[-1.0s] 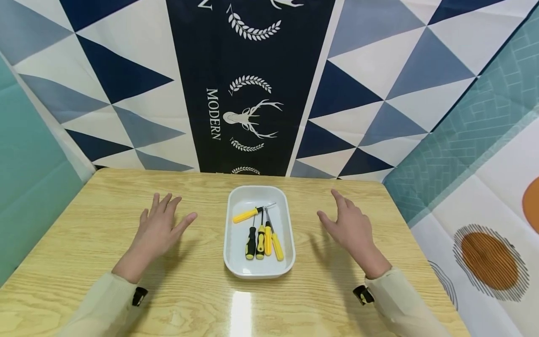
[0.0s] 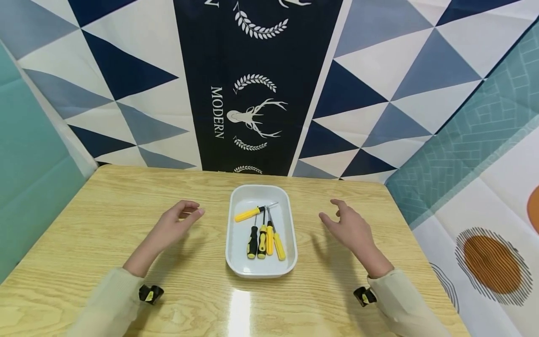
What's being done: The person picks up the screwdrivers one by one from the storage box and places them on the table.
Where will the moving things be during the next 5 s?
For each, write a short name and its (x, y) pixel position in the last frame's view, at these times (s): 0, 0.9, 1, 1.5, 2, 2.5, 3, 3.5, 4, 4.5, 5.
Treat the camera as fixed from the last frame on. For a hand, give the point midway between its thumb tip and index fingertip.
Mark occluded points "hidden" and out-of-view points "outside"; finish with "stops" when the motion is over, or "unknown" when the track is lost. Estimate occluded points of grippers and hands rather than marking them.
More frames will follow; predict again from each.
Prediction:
left hand: (209, 208) (227, 213) (229, 213) (236, 217) (239, 219) stops
right hand: (335, 207) (326, 209) (324, 209) (311, 205) (297, 201) (285, 199) (280, 207) (274, 213) (271, 219) (266, 224) (260, 230)

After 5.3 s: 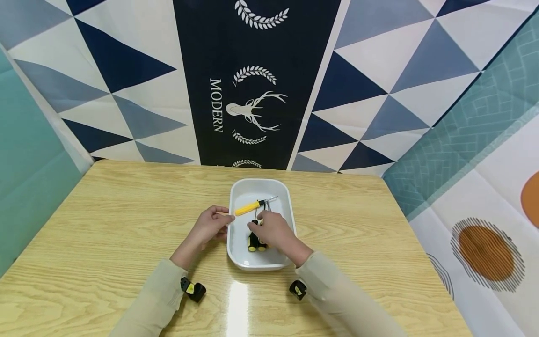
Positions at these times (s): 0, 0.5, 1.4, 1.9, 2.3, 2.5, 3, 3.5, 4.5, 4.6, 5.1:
black and yellow screwdriver with yellow collar: (263, 244) (263, 244) (263, 244) (263, 244) (277, 237) (280, 237) (278, 238) (279, 229) (292, 222) (291, 221) (289, 214)
right hand: (262, 222) (267, 231) (269, 234) (272, 234) (271, 233) (271, 234) (273, 234) (274, 234) (283, 230) (283, 230) (281, 224)

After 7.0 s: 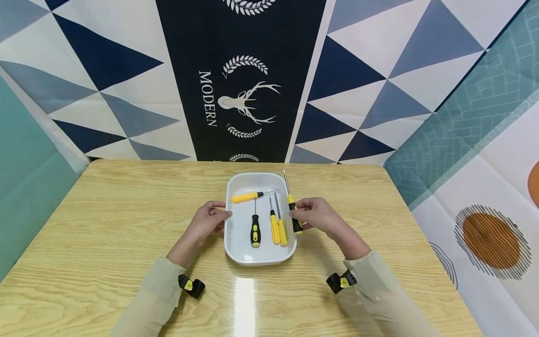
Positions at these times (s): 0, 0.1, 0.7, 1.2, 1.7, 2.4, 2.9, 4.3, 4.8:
black and yellow screwdriver with yellow collar: (292, 205) (293, 205) (299, 205) (300, 204) (301, 205) (307, 207) (310, 207) (317, 212) (317, 214)
right hand: (300, 212) (302, 211) (306, 211) (306, 211) (308, 212) (312, 213) (316, 212) (324, 217) (324, 220)

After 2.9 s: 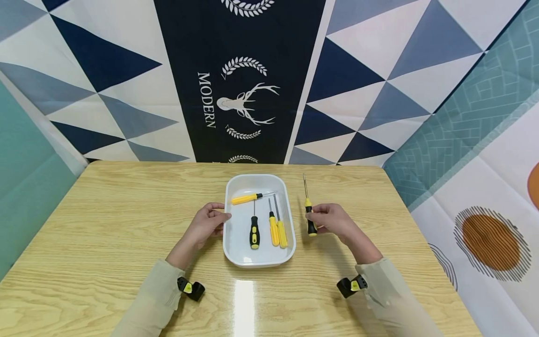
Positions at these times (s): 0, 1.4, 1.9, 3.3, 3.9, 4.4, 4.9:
black and yellow screwdriver with yellow collar: (309, 209) (316, 213) (317, 216) (318, 223) stops
right hand: (315, 214) (323, 219) (323, 222) (324, 227) stops

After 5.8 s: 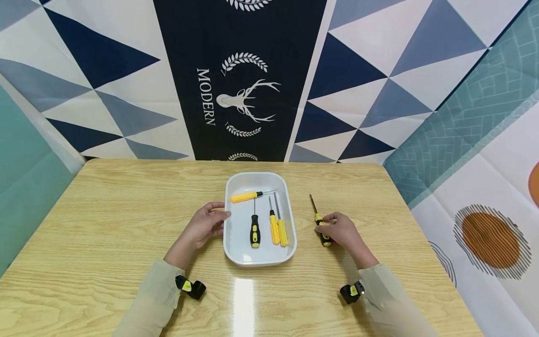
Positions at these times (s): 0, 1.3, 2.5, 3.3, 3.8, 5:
right hand: (329, 225) (330, 217) (326, 208) (307, 201) (293, 202) (273, 210)

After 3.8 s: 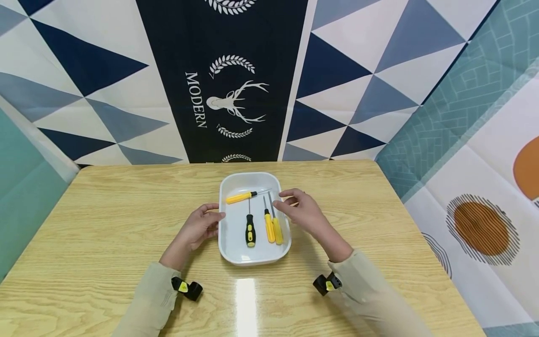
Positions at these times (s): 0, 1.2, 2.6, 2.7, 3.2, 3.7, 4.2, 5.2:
right hand: (286, 199) (267, 208) (258, 216) (258, 216) (257, 219) (255, 227) (256, 228) (262, 231)

